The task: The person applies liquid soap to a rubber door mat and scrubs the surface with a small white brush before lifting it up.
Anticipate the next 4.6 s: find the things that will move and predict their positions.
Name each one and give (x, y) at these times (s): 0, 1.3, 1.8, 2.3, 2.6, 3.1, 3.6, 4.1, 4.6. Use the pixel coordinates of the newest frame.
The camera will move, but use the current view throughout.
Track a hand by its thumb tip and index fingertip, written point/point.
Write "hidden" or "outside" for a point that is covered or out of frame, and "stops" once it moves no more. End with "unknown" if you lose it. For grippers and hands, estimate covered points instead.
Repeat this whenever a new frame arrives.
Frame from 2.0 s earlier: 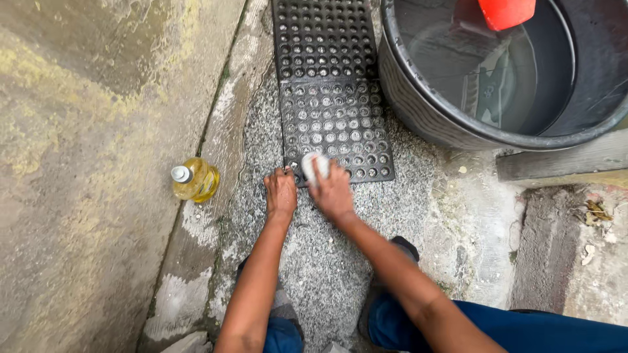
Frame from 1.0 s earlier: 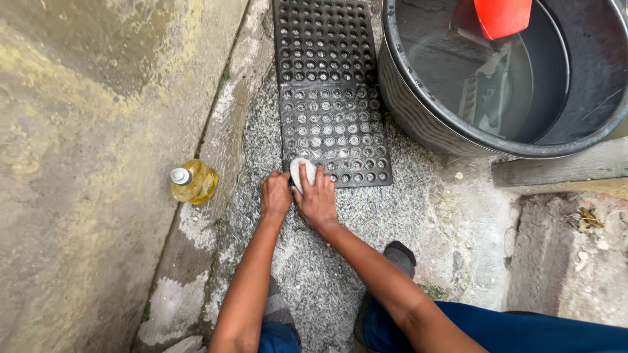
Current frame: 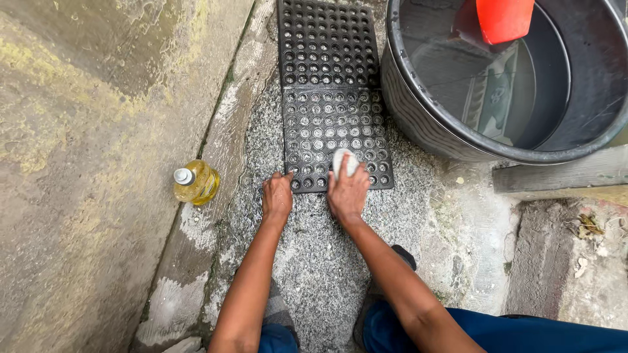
small white oval scrub brush: (344, 164) (281, 159) (314, 176) (326, 187) (318, 179) (305, 170) (294, 183) (282, 174) (294, 161)
left hand: (278, 187)/(290, 172) (296, 171)/(264, 149) (319, 191)/(297, 160) (330, 200)/(312, 170) (325, 193)/(300, 167) (312, 184)/(287, 155) (284, 202)/(277, 164) (262, 179)/(262, 167) (265, 184)/(264, 163)
right hand: (331, 173)/(348, 154) (333, 168)/(346, 151) (333, 166)/(347, 148) (336, 162)/(350, 147) (335, 165)/(349, 149) (334, 165)/(349, 149) (292, 203)/(283, 176) (282, 194)/(276, 165) (288, 178)/(292, 149)

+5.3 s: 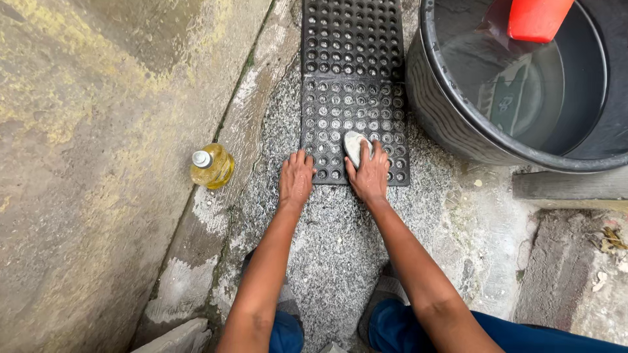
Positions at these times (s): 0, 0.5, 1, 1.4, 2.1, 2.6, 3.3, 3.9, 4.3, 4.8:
black perforated rubber door mat: (353, 82) (347, 85) (339, 84) (344, 77) stops
small white oval scrub brush: (356, 148) (318, 168) (354, 164) (314, 172) (352, 158) (332, 162) (308, 170) (315, 164) (375, 157) (342, 147)
left hand: (305, 169)/(306, 162) (286, 166)/(295, 160) (263, 159)/(267, 155) (266, 162)/(268, 154) (294, 182)/(265, 157) (295, 181)/(264, 161) (295, 170)/(279, 145) (270, 163)/(277, 141) (268, 165)/(277, 148) (274, 167)/(268, 142)
right hand: (347, 159)/(365, 140) (309, 181)/(322, 154) (339, 170)/(357, 150) (308, 184)/(319, 157) (339, 167)/(355, 146) (319, 173)/(336, 151) (301, 180)/(316, 154) (302, 175)/(315, 152) (360, 162)/(382, 145) (328, 155)/(345, 137)

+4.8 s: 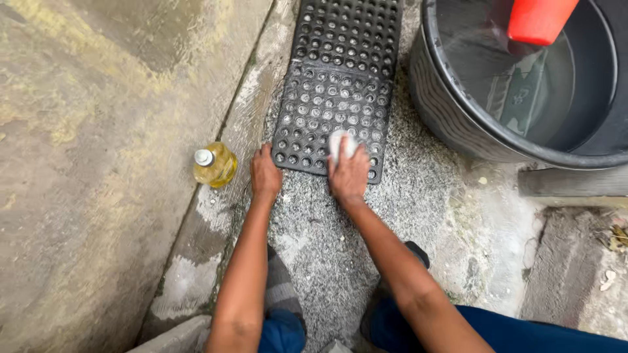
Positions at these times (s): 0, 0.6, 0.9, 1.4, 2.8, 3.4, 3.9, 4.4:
black perforated rubber door mat: (342, 74) (342, 74) (342, 74) (342, 74) (329, 86) (334, 82) (329, 84) (322, 83)
small white oval scrub brush: (341, 146) (319, 133) (288, 163) (380, 143) (409, 157) stops
left hand: (274, 168)/(268, 143) (273, 161)/(256, 138) (281, 157)/(263, 138) (303, 165)/(290, 145) (295, 179)/(284, 158) (273, 163)/(266, 142) (308, 121)/(299, 122) (322, 122)/(298, 123)
right hand: (329, 154)/(345, 136) (305, 145)/(314, 121) (287, 178)/(285, 154) (365, 151)/(385, 131) (329, 149)/(341, 117) (317, 134)/(335, 103) (317, 139)/(336, 110) (335, 102)/(349, 78)

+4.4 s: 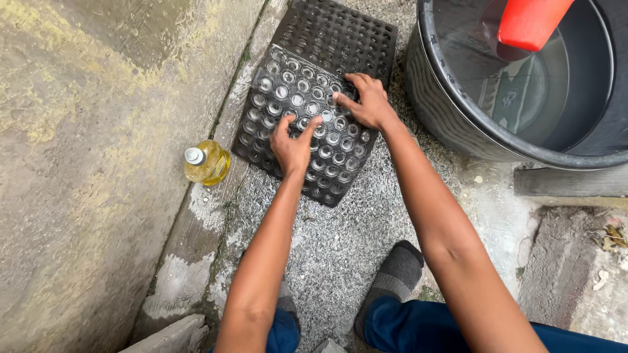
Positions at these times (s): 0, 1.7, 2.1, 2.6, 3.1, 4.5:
black perforated rubber door mat: (320, 83) (331, 66) (333, 86) (333, 77) (328, 76) (329, 97)
right hand: (334, 101)/(348, 77) (351, 61)/(349, 72) (322, 86)/(326, 86) (388, 89)/(406, 84) (387, 116)/(400, 124) (322, 168)/(341, 142)

